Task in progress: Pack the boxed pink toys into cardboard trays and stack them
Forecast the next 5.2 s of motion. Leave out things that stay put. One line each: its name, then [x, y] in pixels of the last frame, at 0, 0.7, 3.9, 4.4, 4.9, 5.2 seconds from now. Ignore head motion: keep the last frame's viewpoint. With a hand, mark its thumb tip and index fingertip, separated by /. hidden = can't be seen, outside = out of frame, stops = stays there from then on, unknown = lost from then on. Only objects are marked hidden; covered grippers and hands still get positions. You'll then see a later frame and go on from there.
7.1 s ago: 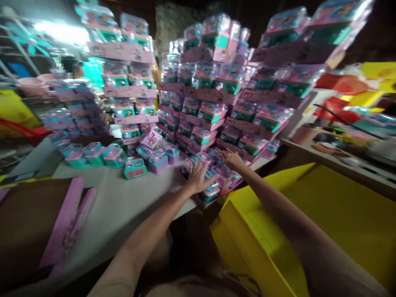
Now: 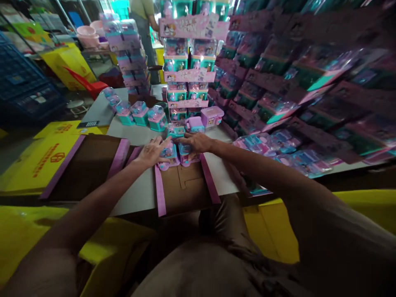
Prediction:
pink toy box with clear lid: hidden hidden hidden [98, 203] [158, 174] [188, 182]
pink toy box with clear lid: hidden hidden hidden hidden [112, 188] [133, 175]
right hand: [188, 158]/[176, 139] [181, 141]/[177, 126] unknown

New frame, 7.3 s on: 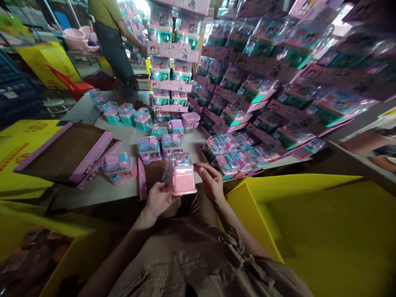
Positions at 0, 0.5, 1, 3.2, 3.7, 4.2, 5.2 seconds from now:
pink toy box with clear lid: [181, 175] [174, 167] [173, 159] [181, 159] hidden hidden [174, 159]
pink toy box with clear lid: [119, 167] [119, 167] [119, 167] [166, 205] [191, 167] [167, 150] [153, 165]
left hand: [166, 184]/[170, 182] [173, 179]/[163, 158] [172, 168]/[163, 154] unknown
right hand: [200, 168]/[196, 163] [173, 171]/[173, 154] [186, 169]/[181, 165] [184, 208]/[183, 162] [195, 186]/[197, 151] [165, 159]/[174, 131] [172, 165]/[167, 146]

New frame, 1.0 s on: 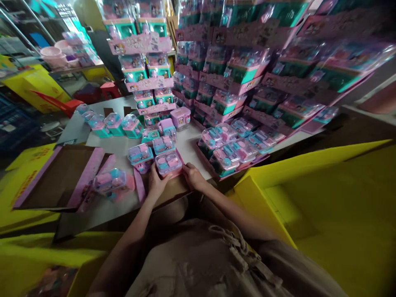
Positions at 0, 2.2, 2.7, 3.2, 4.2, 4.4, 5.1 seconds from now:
pink toy box with clear lid: [114, 183] [163, 221] [183, 173] [153, 161] [149, 173] [148, 171] [146, 171]
right hand: [184, 172]/[178, 169] [178, 226]/[169, 174] [186, 200]/[184, 156] [149, 174]/[157, 138] [168, 172]/[158, 152] [169, 169]/[159, 150] [171, 170]/[155, 153]

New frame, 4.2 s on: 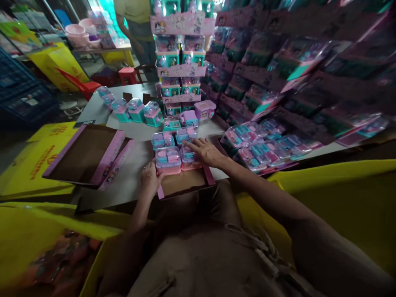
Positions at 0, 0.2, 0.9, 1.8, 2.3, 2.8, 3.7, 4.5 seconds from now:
teal toy box with clear lid: [171, 125] [171, 125] [171, 125] [171, 125] [171, 123] [172, 121] [172, 112] [211, 172]
left hand: [165, 169]/[158, 159] [166, 170]/[157, 163] [172, 160]/[173, 148] [155, 173]/[153, 167] [154, 177]/[152, 170] [154, 177]/[153, 170] [141, 171]/[136, 162] [203, 191]/[190, 164]
right hand: [189, 163]/[183, 142] [191, 161]/[183, 140] [193, 162]/[180, 142] [212, 118]/[214, 102] [169, 127]/[164, 117] unknown

